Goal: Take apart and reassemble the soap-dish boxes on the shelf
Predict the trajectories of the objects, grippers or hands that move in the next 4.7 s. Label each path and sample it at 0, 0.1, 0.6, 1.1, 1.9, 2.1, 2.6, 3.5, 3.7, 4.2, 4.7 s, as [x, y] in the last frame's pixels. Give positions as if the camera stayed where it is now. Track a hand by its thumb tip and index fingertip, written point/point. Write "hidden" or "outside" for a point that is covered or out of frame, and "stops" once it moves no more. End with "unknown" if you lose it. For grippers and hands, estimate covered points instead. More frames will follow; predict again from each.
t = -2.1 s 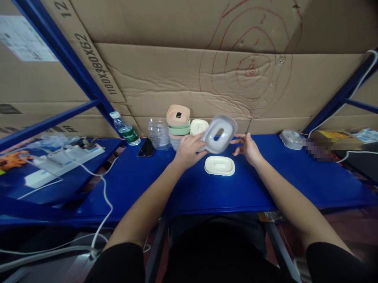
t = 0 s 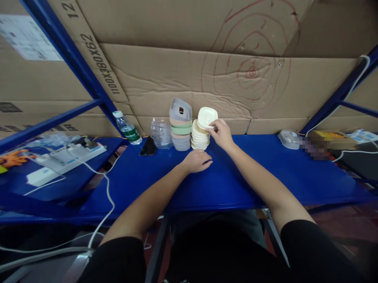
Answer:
cream soap dish base: [207, 118] [203, 120] [200, 126] stops
clear soap dish lid: [290, 138] [290, 138] [290, 138] [290, 138] [254, 141] [239, 150] [221, 162] [217, 157] [216, 157] [216, 154] [216, 148]
gray slotted soap tray: [290, 141] [290, 141] [290, 141] [290, 141] [254, 144] [239, 153] [221, 166] [217, 161] stops
left hand: [212, 162]/[211, 161] [211, 161]/[210, 160] [211, 162]/[211, 160] [211, 161]/[210, 160] [208, 159]/[207, 158] [208, 160]/[207, 158] [211, 171]/[211, 154] [210, 171]/[212, 152] [210, 171]/[212, 152] [203, 153]/[207, 148] [213, 162]/[208, 139]
right hand: [206, 130]/[208, 128] [202, 130]/[204, 129] [202, 134]/[203, 127] [262, 134]/[270, 125] [249, 144]/[251, 137] [245, 143]/[243, 138] [231, 167]/[221, 151] [222, 170]/[217, 150] [222, 167]/[217, 149] [225, 160]/[220, 147] [227, 160]/[225, 141]

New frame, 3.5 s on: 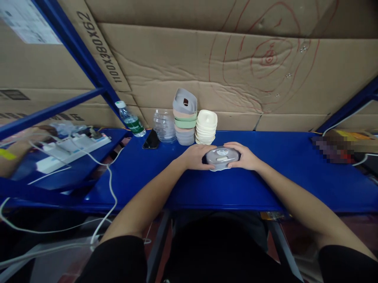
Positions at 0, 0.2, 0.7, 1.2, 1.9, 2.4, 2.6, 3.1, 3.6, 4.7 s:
clear soap dish lid: [223, 154] [222, 154] [222, 151] [222, 145] [140, 97] [164, 110] [165, 112] [164, 110] stops
gray slotted soap tray: [223, 159] [222, 159] [222, 160] [222, 160] [222, 160] [222, 160] [222, 160] [222, 159] [222, 157] [224, 151]
left hand: [214, 168]/[217, 148] [214, 168]/[218, 148] [208, 149]/[213, 143] [219, 159]/[214, 135] [155, 104]/[121, 87] [170, 111]/[151, 96] [171, 111]/[155, 100] [161, 112]/[154, 106] [219, 173]/[221, 153] [215, 165]/[215, 151]
right hand: [227, 168]/[223, 147] [228, 165]/[224, 146] [232, 158]/[226, 143] [234, 158]/[233, 137] [233, 147]/[235, 132] [231, 150]/[232, 135] [230, 151]/[231, 135] [228, 163]/[225, 143] [227, 169]/[222, 146] [238, 160]/[232, 135]

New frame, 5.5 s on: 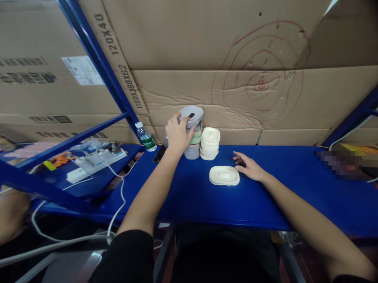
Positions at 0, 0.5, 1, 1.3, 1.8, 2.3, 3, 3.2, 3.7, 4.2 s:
left hand: [195, 128]/[190, 119] [200, 130]/[190, 114] [199, 130]/[187, 116] [196, 126]/[184, 114] [194, 124]/[182, 114] [193, 125]/[178, 112] [194, 123]/[178, 106] [195, 119]/[179, 102] [201, 123]/[193, 110] [197, 122]/[187, 111]
right hand: [235, 167]/[233, 153] [236, 164]/[232, 154] [237, 164]/[231, 155] [236, 164]/[231, 155] [236, 164]/[231, 154] [234, 169]/[231, 153] [233, 186]/[224, 166] stops

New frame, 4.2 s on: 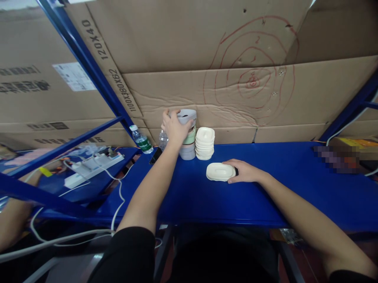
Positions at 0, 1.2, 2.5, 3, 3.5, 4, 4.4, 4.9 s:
cream soap dish base: [220, 172] [239, 143] [209, 133] stops
left hand: [191, 122]/[180, 112] [188, 144]/[185, 138] [198, 166]/[198, 164] [203, 175]/[202, 170] [208, 174]/[205, 169] [217, 178]/[218, 168] [216, 178]/[215, 166] [216, 179]/[215, 166]
right hand: [229, 184]/[221, 165] [245, 148]/[247, 146] [202, 147]/[215, 128] [217, 151]/[227, 133] [225, 159]/[228, 153] stops

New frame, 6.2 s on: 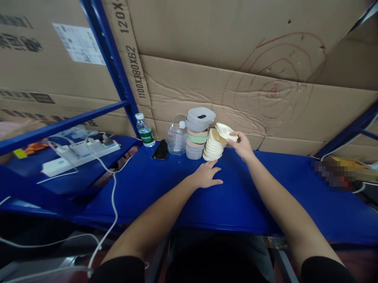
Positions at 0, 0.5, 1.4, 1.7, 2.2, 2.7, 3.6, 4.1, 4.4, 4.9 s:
gray slotted soap tray: [201, 116] [201, 116] [201, 116] [201, 116] [203, 116] [203, 115] [237, 157] [232, 158] [232, 161] [234, 167]
cream soap dish base: [226, 132] [248, 153] [238, 166] [237, 168] [239, 169] [239, 169] [243, 175] [238, 181] [234, 185] [234, 185]
left hand: [223, 183]/[221, 169] [221, 182]/[219, 169] [221, 182]/[219, 169] [221, 182]/[219, 170] [207, 122]/[199, 108] [207, 120]/[196, 109] [235, 171]/[228, 157] [232, 170]/[225, 157] [232, 172]/[226, 159] [233, 178]/[229, 164]
right hand: [226, 140]/[229, 135] [250, 163]/[252, 156] [240, 181]/[237, 170] [239, 180]/[236, 170] [239, 177]/[236, 170] [239, 177]/[236, 170] [244, 168]/[239, 161] unknown

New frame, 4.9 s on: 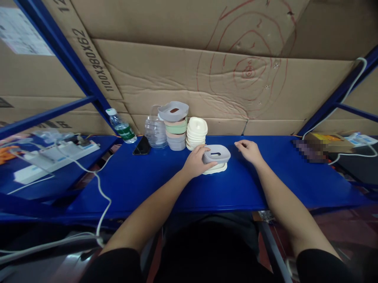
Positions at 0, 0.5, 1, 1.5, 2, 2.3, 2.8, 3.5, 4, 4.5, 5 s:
clear soap dish lid: [155, 116] [155, 116] [155, 116] [155, 116] [155, 116] [155, 116] [156, 113] [145, 106] [142, 102] [209, 151] [212, 152]
gray slotted soap tray: [216, 154] [215, 155] [213, 159] [213, 161] stops
left hand: [216, 164]/[211, 151] [211, 167]/[209, 150] [206, 171]/[208, 148] [206, 174]/[209, 155] [200, 158]/[200, 146] [144, 98]/[144, 95] [157, 109]/[155, 105] [144, 86]/[140, 90] [128, 90]/[119, 89] [204, 151]/[199, 138] [211, 168]/[204, 140]
right hand: [235, 144]/[234, 146] [220, 166]/[220, 143] [222, 170]/[218, 147] [222, 173]/[217, 151] [221, 172]/[218, 150] [221, 172]/[217, 150] [221, 173]/[217, 150] [221, 173]/[217, 150] [219, 167]/[218, 142] [217, 160]/[219, 141] [220, 161]/[222, 142]

